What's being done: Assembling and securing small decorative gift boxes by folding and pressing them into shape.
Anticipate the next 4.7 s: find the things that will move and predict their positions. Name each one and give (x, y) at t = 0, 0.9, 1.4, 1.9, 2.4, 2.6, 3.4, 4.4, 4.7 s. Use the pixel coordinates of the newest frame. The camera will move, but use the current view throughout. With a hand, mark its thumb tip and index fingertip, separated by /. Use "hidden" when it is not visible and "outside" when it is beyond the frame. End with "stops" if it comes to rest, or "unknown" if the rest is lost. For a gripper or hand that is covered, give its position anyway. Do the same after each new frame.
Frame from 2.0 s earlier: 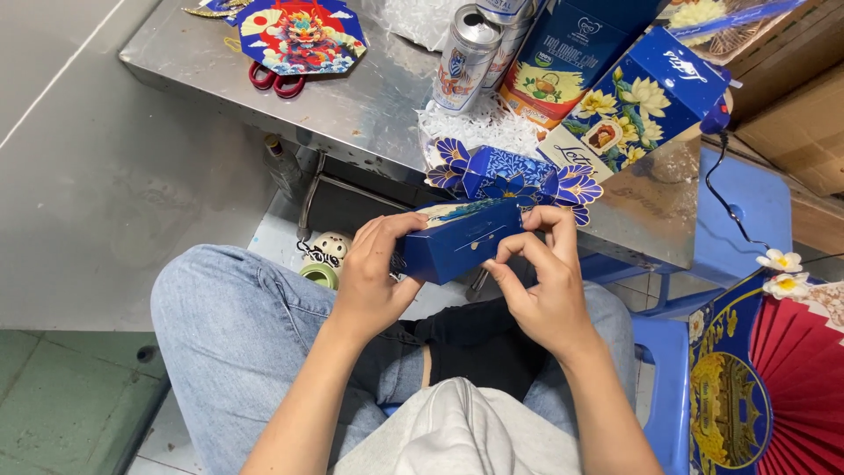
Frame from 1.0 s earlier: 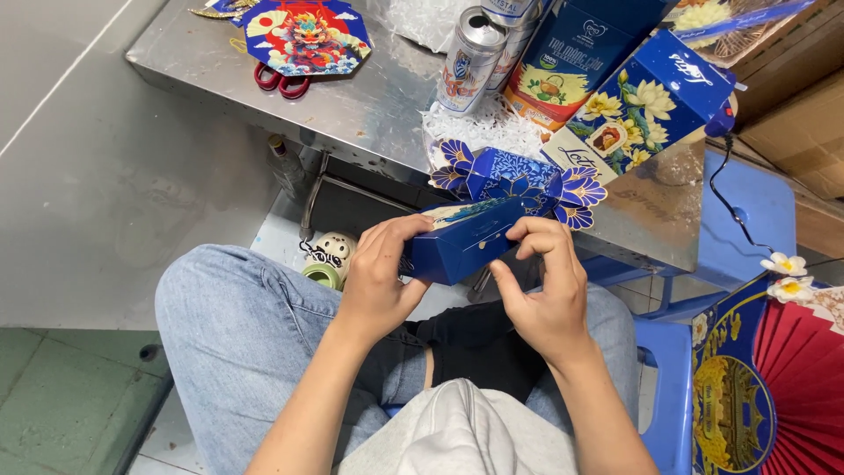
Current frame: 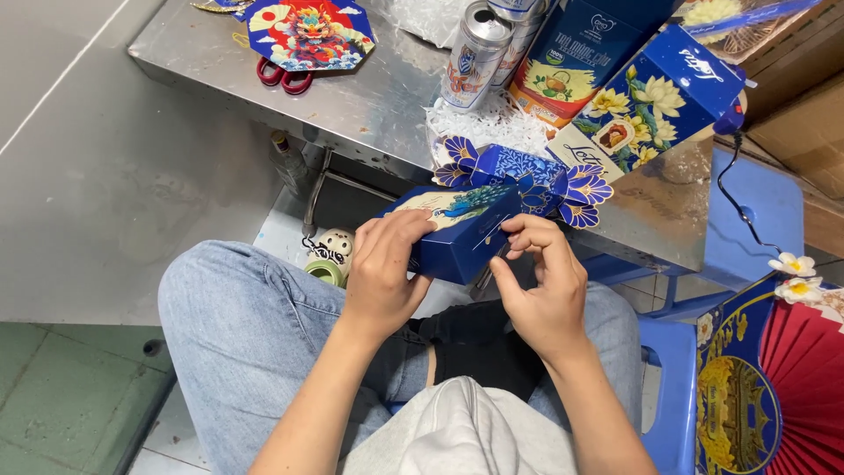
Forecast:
blue gift box with peacock print: (452, 228) (451, 228) (443, 228) (447, 232) (465, 239) (466, 242) (461, 247) stops
left hand: (434, 252)/(435, 220) (434, 251)/(435, 223) (428, 245)/(437, 225) (438, 253)/(446, 228) (443, 258)/(441, 227) (445, 260)/(443, 228) (437, 265)/(443, 228) (431, 270)/(449, 232) (434, 271)/(449, 233)
right hand: (493, 256)/(513, 255) (493, 258)/(515, 250) (495, 256)/(505, 259) (503, 262)/(503, 274) (487, 263)/(506, 259) (487, 263)/(506, 264) (498, 257)/(512, 254) (493, 260)/(511, 278) (499, 261)/(516, 264)

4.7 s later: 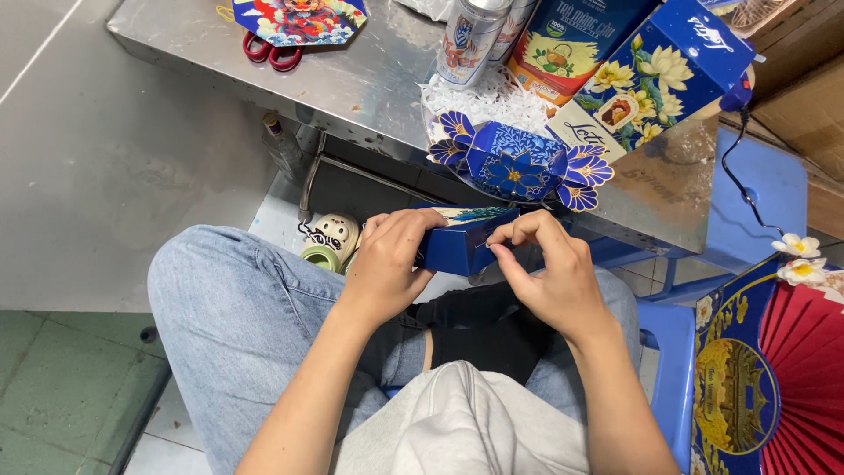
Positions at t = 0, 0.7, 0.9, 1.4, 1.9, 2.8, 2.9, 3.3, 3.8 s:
blue gift box with peacock print: (458, 239) (472, 231) (487, 236) (485, 247) (488, 252) (496, 252) (498, 255) stops
left hand: (431, 259)/(447, 220) (449, 260)/(435, 213) (466, 273)/(446, 219) (483, 264)/(454, 240) (482, 266)/(464, 252) (482, 269)/(471, 263) (482, 271)/(473, 267) (482, 271)/(474, 278) (481, 274)/(475, 279)
right hand: (499, 248)/(516, 251) (522, 230)/(555, 204) (487, 270)/(517, 203) (480, 272)/(506, 222) (485, 274)/(499, 225) (489, 277)/(501, 226) stops

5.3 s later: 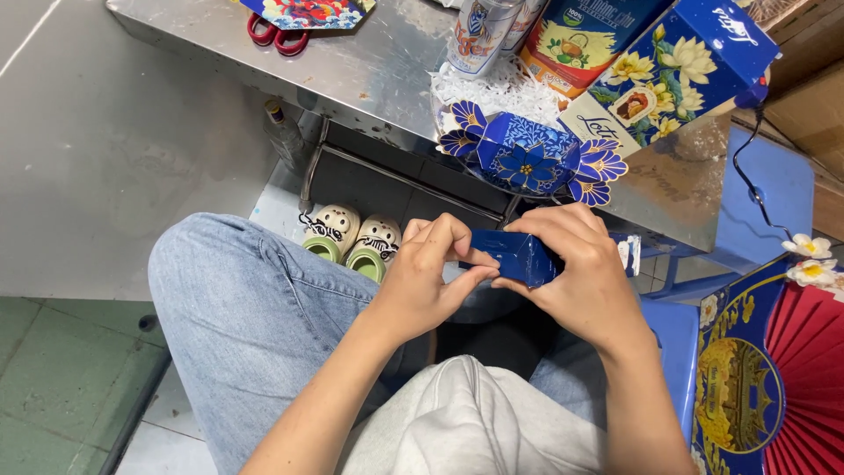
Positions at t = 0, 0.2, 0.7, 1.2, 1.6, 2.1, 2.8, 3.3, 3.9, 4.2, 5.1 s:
left hand: (490, 266)/(464, 258) (489, 266)/(463, 258) (485, 269)/(459, 248) (482, 264)/(459, 249) (482, 257)/(469, 258) (491, 277)/(478, 272) (486, 274)/(472, 266) (487, 278)/(473, 267) (488, 271)/(473, 270) (488, 276)/(475, 272) (498, 287)/(503, 274)
right hand: (496, 280)/(507, 228) (494, 282)/(504, 230) (491, 280)/(506, 232) (483, 277)/(498, 233) (490, 282)/(511, 231) (493, 300)/(509, 247) (497, 299)/(510, 241) (495, 308)/(504, 251) (506, 292)/(523, 237) stops

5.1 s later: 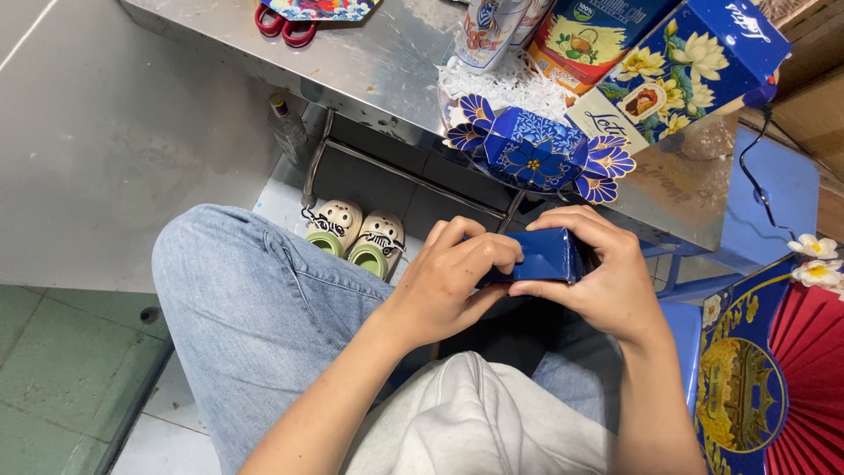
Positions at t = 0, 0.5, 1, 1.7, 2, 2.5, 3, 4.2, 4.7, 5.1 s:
left hand: (505, 283)/(511, 270) (497, 284)/(490, 284) (509, 286)/(502, 273) (505, 285)/(501, 274) (501, 288)/(490, 286) (503, 286)/(495, 274) (501, 283)/(498, 276) (505, 270)/(492, 257) (501, 257)/(510, 280) (487, 256)/(505, 278)

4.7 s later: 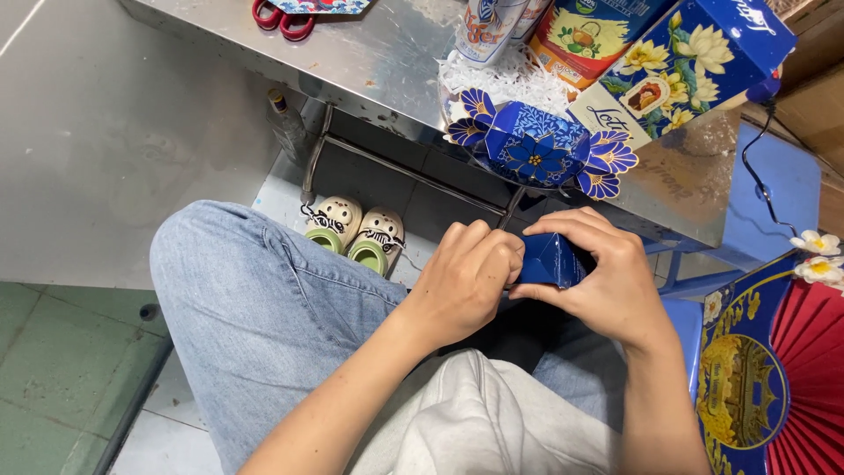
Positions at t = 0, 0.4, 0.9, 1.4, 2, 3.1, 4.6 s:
blue gift box with peacock print: (537, 260) (535, 255) (533, 229) (542, 232) (546, 235) (526, 221) (487, 247)
left hand: (503, 253)/(513, 276) (489, 252)/(508, 273) (486, 255)/(503, 277) (470, 233)/(451, 239) (485, 254)/(495, 233) (532, 292)/(471, 229) (527, 281)/(458, 237)
right hand: (516, 291)/(528, 237) (513, 286)/(526, 232) (522, 253)/(551, 207) (527, 268)/(567, 210) (521, 265)/(563, 216) (497, 271)/(517, 210) (471, 254)/(495, 224)

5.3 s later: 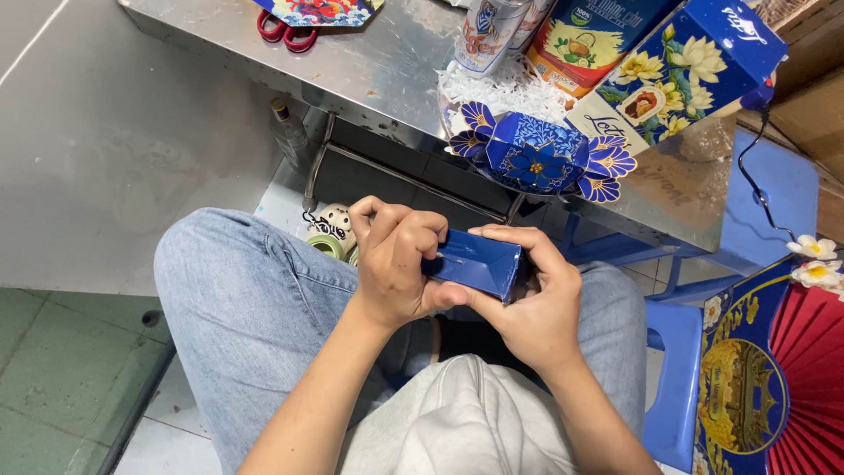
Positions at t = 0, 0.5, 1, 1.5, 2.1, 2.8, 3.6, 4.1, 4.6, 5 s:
left hand: (473, 311)/(432, 257) (468, 307)/(430, 252) (460, 305)/(422, 252) (463, 303)/(428, 252) (458, 295)/(424, 250) (449, 283)/(423, 252) (447, 279)/(419, 254) (446, 280)/(423, 257) (444, 267)/(429, 250) (440, 254)/(428, 245)

